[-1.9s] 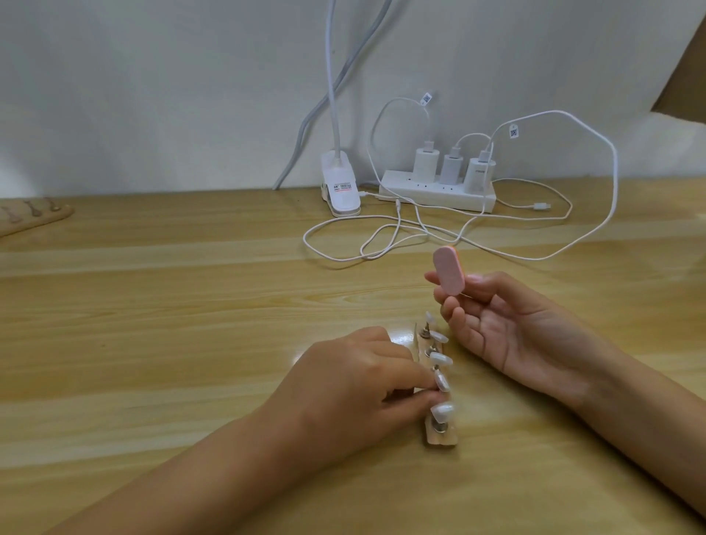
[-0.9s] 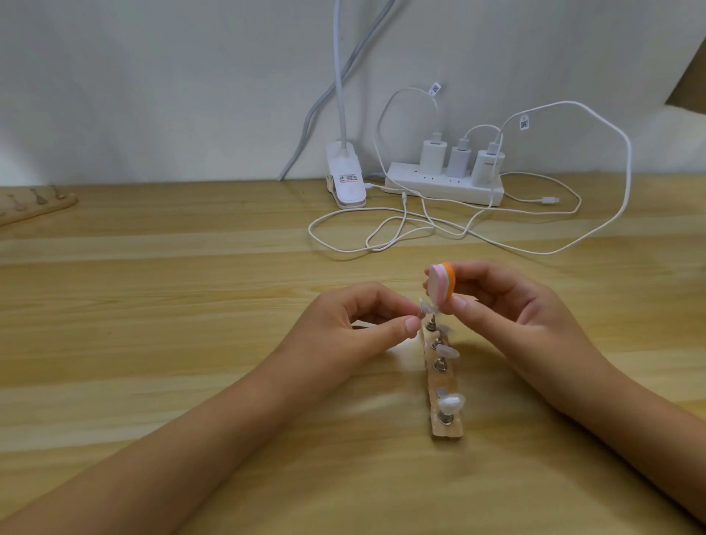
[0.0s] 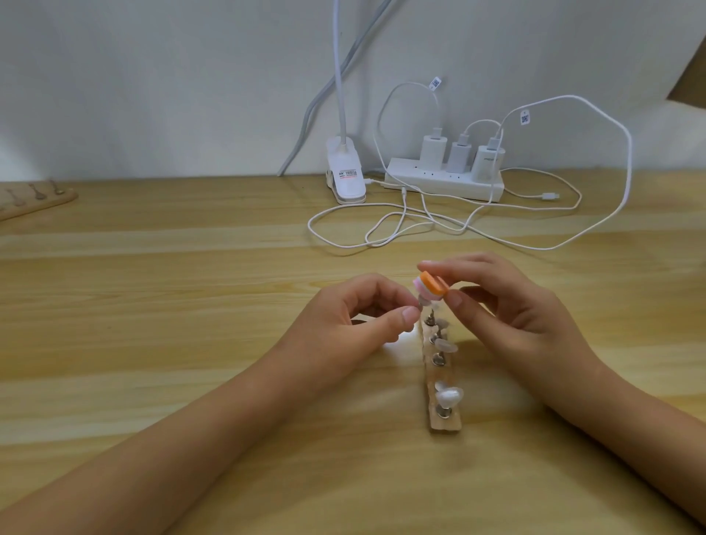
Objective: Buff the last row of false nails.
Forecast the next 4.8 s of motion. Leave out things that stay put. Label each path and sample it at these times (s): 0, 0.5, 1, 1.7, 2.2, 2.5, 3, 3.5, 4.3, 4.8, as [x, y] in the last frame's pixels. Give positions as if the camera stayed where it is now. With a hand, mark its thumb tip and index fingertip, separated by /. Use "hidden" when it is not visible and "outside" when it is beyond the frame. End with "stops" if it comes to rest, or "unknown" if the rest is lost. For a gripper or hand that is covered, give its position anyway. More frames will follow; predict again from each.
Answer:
pink and orange nail buffer: [430, 286] [419, 302] [428, 291] [426, 293] [430, 284] [429, 290] [429, 287] [430, 287] [434, 285] [423, 299]
left hand: [425, 314]/[420, 312] [430, 314]/[422, 314] [424, 311]/[416, 319] [423, 310]/[412, 322] [424, 318]/[427, 324] [420, 310]/[422, 318] [419, 308]/[416, 316] [415, 305]/[414, 311] [420, 314]/[420, 318] [424, 310]/[420, 317]

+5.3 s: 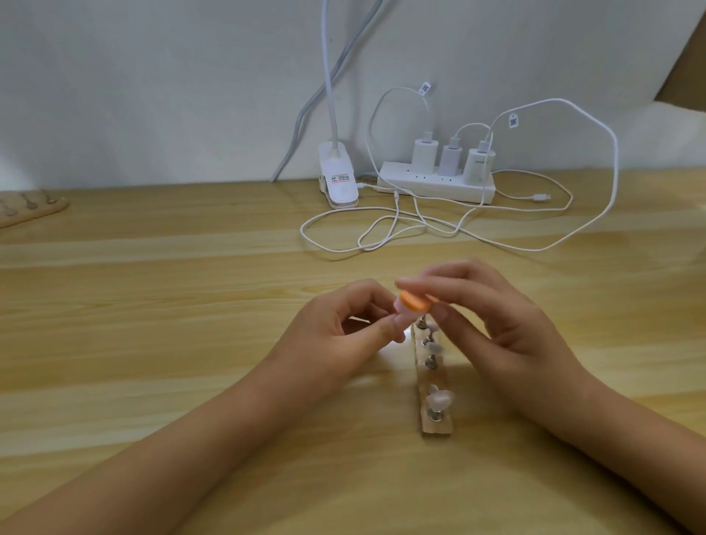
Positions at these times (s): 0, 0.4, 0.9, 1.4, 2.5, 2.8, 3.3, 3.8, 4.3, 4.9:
pink and orange nail buffer: [413, 302] [432, 279] [426, 285] [427, 284] [421, 293] [423, 290] [422, 294] [422, 293] [420, 296] [442, 274]
white false nail on a metal pin: [419, 310] [420, 311] [415, 304] [407, 295] [404, 295] [399, 291] [411, 304] [415, 302] stops
left hand: [412, 318]/[410, 324] [411, 322]/[416, 325] [410, 316]/[417, 315] [402, 311]/[408, 307] [401, 309]/[405, 310] [400, 306]/[406, 301] [410, 318]/[404, 317] [411, 318]/[406, 317] [411, 312]/[413, 310] [406, 310]/[410, 307]
right hand: [432, 304]/[405, 278] [445, 288]/[420, 265] [439, 293]/[418, 269] [434, 297]/[419, 274] [431, 302]/[415, 281] [426, 302]/[414, 282] [438, 299]/[418, 276] [430, 302]/[409, 281] [422, 307]/[410, 281] [440, 301]/[433, 254]

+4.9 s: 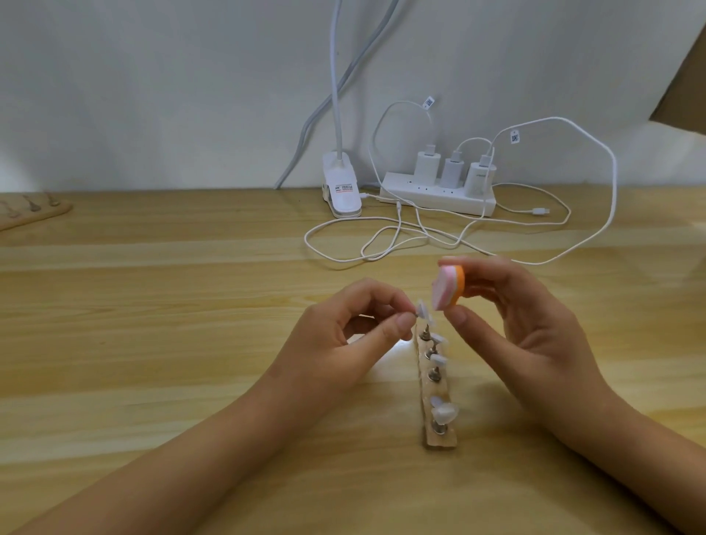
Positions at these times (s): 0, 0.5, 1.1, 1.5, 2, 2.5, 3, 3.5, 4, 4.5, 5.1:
pink and orange nail buffer: [448, 287] [427, 314] [430, 310] [433, 305] [430, 302] [431, 303] [433, 299] [428, 310] [426, 305] [436, 301] [424, 304]
white false nail on a metal pin: [422, 311] [418, 312] [418, 310] [418, 309] [414, 304] [414, 304] [413, 304] [412, 302] [415, 308] [416, 306] [412, 300]
left hand: [412, 322]/[417, 319] [412, 325]/[409, 329] [411, 324]/[408, 324] [411, 321]/[413, 318] [408, 319]/[410, 317] [406, 317]/[408, 315] [405, 316]/[408, 318] [404, 313]/[407, 312] [410, 322]/[412, 317] [410, 319]/[405, 319] [403, 313]/[406, 311]
right hand: [446, 313]/[440, 267] [432, 321]/[427, 281] [437, 319]/[430, 278] [432, 320]/[426, 280] [430, 319]/[424, 276] [433, 320]/[427, 276] [434, 319]/[426, 272] [432, 323]/[424, 279] [434, 322]/[423, 272] [433, 319]/[428, 270] [422, 321]/[416, 276]

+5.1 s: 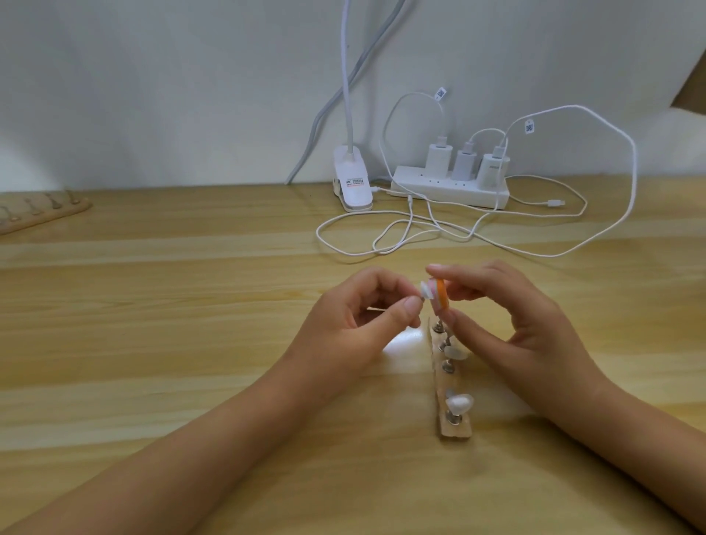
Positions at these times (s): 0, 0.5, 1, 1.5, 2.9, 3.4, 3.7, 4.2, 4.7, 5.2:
pink and orange nail buffer: [438, 295] [463, 272] [466, 280] [461, 283] [444, 289] [448, 287] [438, 301] [440, 303] [451, 288] [439, 293]
white false nail on a metal pin: [426, 291] [406, 278] [428, 290] [430, 297] [422, 291] [423, 291] [424, 293] stops
left hand: [416, 304]/[420, 301] [404, 293]/[416, 285] [425, 307]/[429, 295] [424, 314]/[427, 307] [420, 305]/[422, 301] [419, 305]/[422, 303] [424, 308]/[424, 304] stops
right hand: [436, 312]/[429, 267] [468, 295]/[468, 237] [468, 303]/[472, 242] [454, 308]/[461, 247] [442, 308]/[439, 261] [445, 310]/[440, 262] [440, 314]/[438, 270] [446, 313]/[450, 274] [448, 307]/[452, 266] [441, 308]/[436, 272]

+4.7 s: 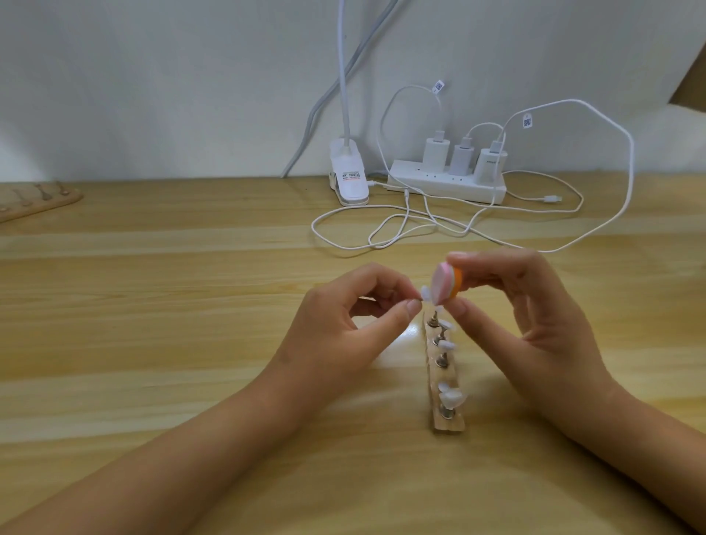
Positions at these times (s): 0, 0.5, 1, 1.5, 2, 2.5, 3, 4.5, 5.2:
pink and orange nail buffer: [446, 282] [434, 288] [441, 281] [451, 280] [457, 275] [447, 285] [445, 286] [436, 296] [448, 285]
right hand: [443, 301]/[447, 260] [436, 302]/[431, 266] [442, 298]/[433, 263] [456, 295]/[438, 267] [458, 292]/[452, 257] [453, 301]/[451, 264] [446, 305]/[444, 264] [443, 309]/[428, 270] [441, 305]/[454, 264]

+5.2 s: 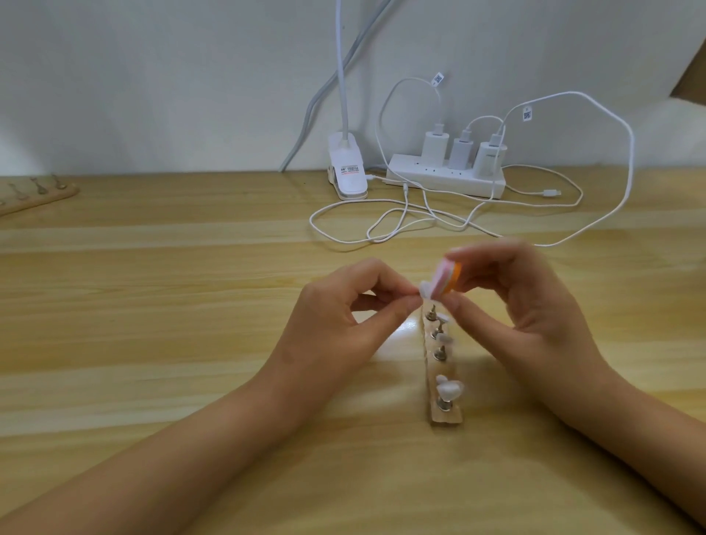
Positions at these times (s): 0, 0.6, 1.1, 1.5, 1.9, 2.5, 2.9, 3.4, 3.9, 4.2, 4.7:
pink and orange nail buffer: [446, 278] [433, 294] [446, 279] [439, 275] [433, 289] [437, 286] [438, 282] [448, 277] [435, 283] [433, 285] [445, 279]
right hand: [438, 297]/[452, 256] [434, 300]/[449, 268] [445, 294]/[452, 262] [437, 291]/[434, 258] [437, 300]/[428, 257] [434, 303]/[423, 261] [435, 297]/[426, 258] [448, 299]/[453, 256] [437, 294]/[428, 257] [439, 298]/[421, 265] [444, 287]/[432, 255]

